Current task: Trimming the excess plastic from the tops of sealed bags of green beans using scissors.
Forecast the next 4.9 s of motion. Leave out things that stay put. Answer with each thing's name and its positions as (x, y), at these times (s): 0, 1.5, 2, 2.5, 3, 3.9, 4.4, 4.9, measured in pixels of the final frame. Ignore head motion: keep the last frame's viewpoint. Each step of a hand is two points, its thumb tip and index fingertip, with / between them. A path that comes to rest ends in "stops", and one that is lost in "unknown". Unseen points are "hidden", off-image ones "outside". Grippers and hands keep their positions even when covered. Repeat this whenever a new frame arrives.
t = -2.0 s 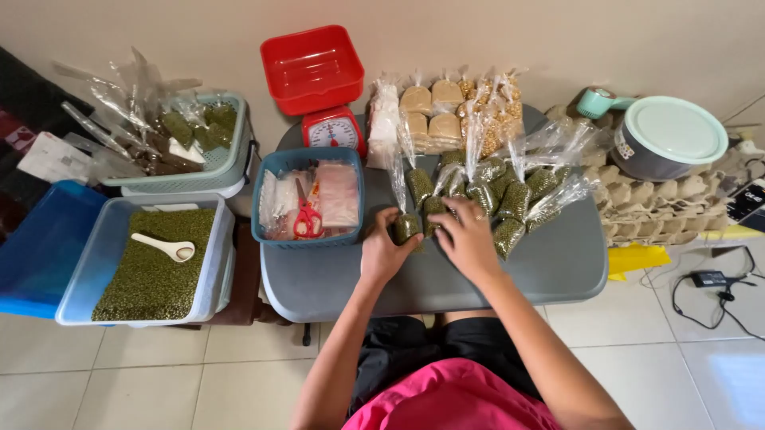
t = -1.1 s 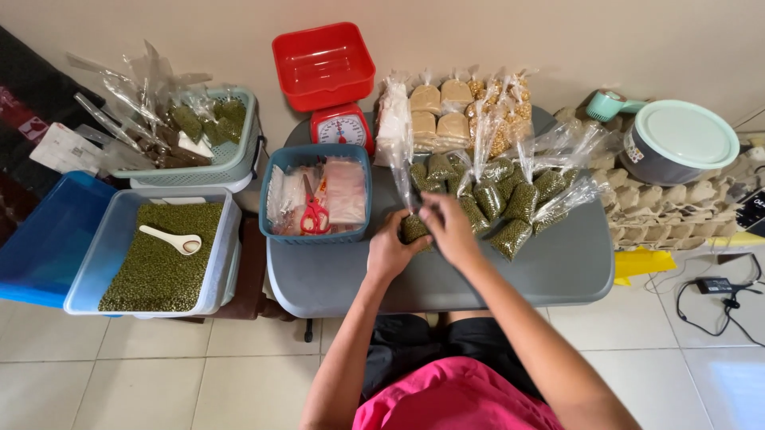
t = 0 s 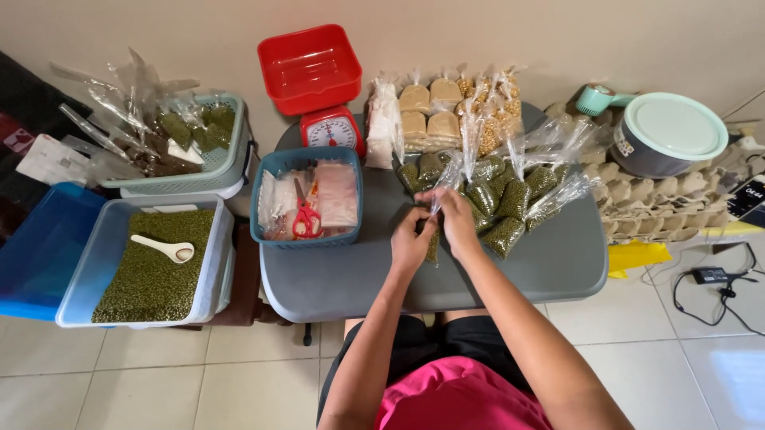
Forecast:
red-handled scissors: (305, 214) (331, 200) (485, 204) (492, 205) stops
left hand: (435, 221)/(433, 217) (422, 217)/(424, 214) (422, 210)/(431, 206) (426, 215)/(431, 209) (434, 220)/(435, 215) stops
right hand: (437, 190)/(421, 196) (338, 205)/(340, 183) (499, 216)/(500, 204) (433, 214)/(437, 204) (440, 159)/(436, 169) (426, 187)/(435, 171) (424, 179)/(429, 194) (428, 175)/(428, 189)

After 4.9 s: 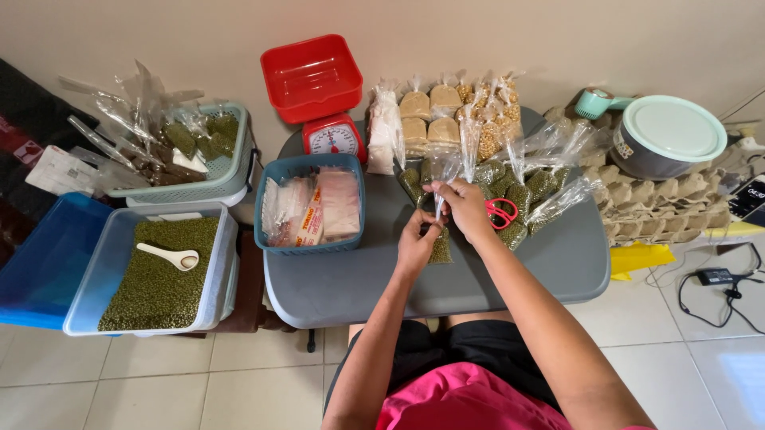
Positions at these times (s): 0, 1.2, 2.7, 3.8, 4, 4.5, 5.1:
small clear bag of green beans: (440, 246) hidden hidden (439, 235) (438, 237) (433, 232) (434, 248)
left hand: (437, 223)/(436, 224) (458, 242)/(450, 211) (438, 233)/(428, 202) (441, 238)/(420, 207) (438, 232)/(421, 222) (441, 245)/(423, 214) (434, 222)/(434, 219)
right hand: (430, 180)/(430, 194) (468, 229)/(464, 215) (461, 226)/(457, 224) (456, 227)/(453, 223) (455, 231)/(448, 225) (445, 236)/(446, 220) (440, 239)/(439, 230)

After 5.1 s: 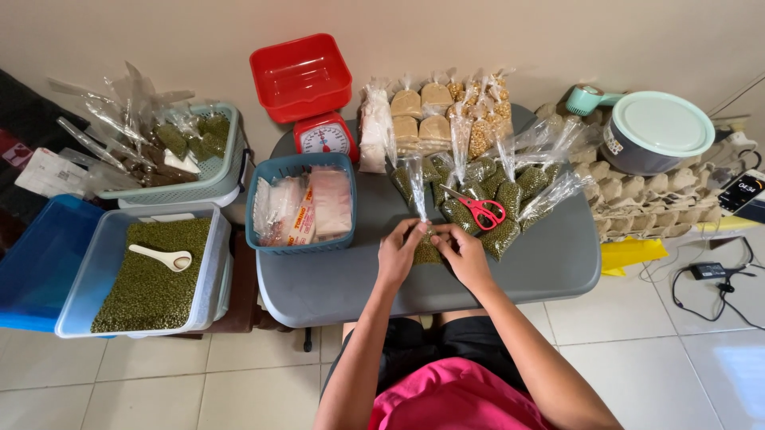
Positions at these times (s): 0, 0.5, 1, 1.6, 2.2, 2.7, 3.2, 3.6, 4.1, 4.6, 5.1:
red-handled scissors: (478, 209) (478, 209) (478, 209) (478, 209) (478, 209) (475, 212) (487, 204) (470, 220) (463, 211) (455, 208) (457, 207)
left hand: (426, 222)/(427, 219) (427, 231)/(429, 227) (426, 233)/(427, 233) (429, 234)/(429, 237) (430, 229)/(433, 226) (419, 230)/(435, 224) (419, 228)/(429, 208) (415, 225)/(425, 201) (415, 224)/(425, 200) (421, 223)/(433, 200) (421, 222)/(434, 200)
right hand: (433, 238)/(432, 230) (418, 223)/(429, 217) (415, 199)/(411, 205) (420, 154)/(423, 172) (462, 167)/(466, 166) (483, 222)/(488, 215) (500, 217)/(501, 207) (481, 227)/(482, 216) (472, 214)/(472, 204) stops

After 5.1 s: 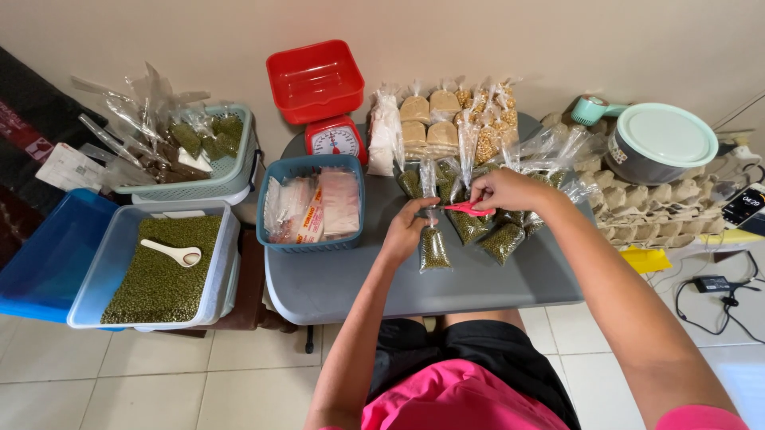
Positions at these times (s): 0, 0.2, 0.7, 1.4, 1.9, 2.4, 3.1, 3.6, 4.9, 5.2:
small clear bag of green beans: (434, 247) (433, 247) (433, 245) (433, 245) (433, 245) (430, 238) (426, 230) (427, 228) (431, 236) (432, 237)
red-handled scissors: (463, 207) (466, 209) (481, 206) stops
strip of clear plastic: hidden (428, 182) (412, 182) (309, 40) (313, 62) (316, 82) stops
left hand: (427, 221)/(440, 200) (427, 220)/(441, 199) (416, 212)/(424, 203) (325, 73)/(315, 54) (367, 88)/(346, 60) (448, 258)/(441, 223) (435, 241)/(417, 218) (432, 237)/(412, 215) (433, 221)/(428, 218) (433, 220)/(427, 221)
right hand: (476, 210)/(473, 207) (478, 212)/(475, 210) (487, 217)/(490, 210) (482, 214)/(487, 207) (472, 220)/(476, 213) (449, 239)/(444, 230) (433, 246)/(439, 227) (431, 250)/(439, 220) (431, 250)/(439, 227) (433, 248)/(439, 227)

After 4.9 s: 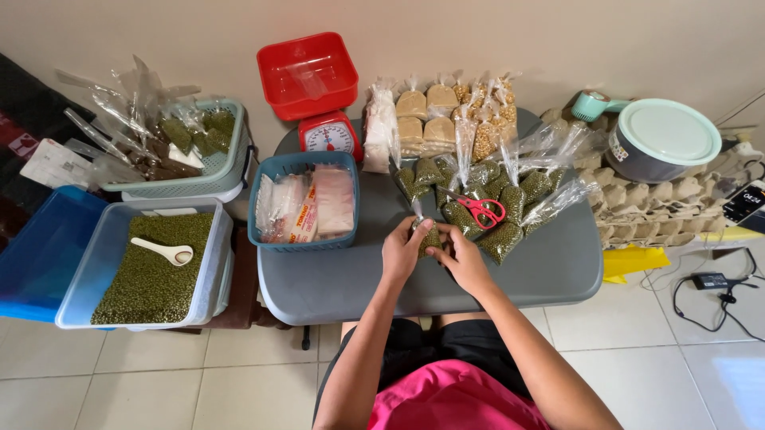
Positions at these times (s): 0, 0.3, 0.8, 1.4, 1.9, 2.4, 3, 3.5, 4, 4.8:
left hand: (430, 223)/(425, 220) (430, 222)/(425, 222) (427, 220)/(421, 215) (416, 225)/(408, 202) (444, 243)/(433, 209) (433, 239)/(418, 202) (400, 238)/(400, 211) (443, 242)/(422, 208) (435, 237)/(418, 206) (435, 239)/(411, 213)
right hand: (429, 251)/(436, 228) (430, 250)/(436, 228) (431, 245)/(439, 225) (442, 242)/(445, 214) (450, 236)/(449, 224) stops

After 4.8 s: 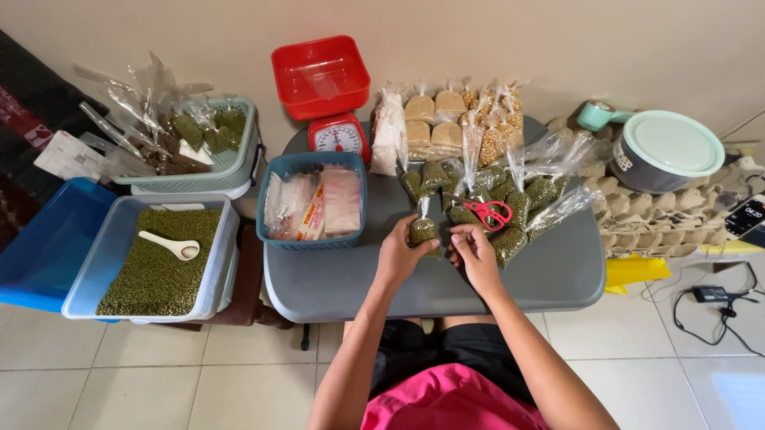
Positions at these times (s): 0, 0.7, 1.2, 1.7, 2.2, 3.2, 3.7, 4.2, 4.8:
small clear bag of green beans: (422, 233) (227, 130) (192, 133) (214, 150) stops
left hand: (441, 242)/(417, 216) (254, 125)/(228, 113) (209, 137)/(182, 131) (219, 147)/(193, 142) (212, 150)/(180, 137) (218, 135)/(219, 124) (177, 134)/(179, 131) (193, 130)/(182, 130) (176, 130)/(175, 120)

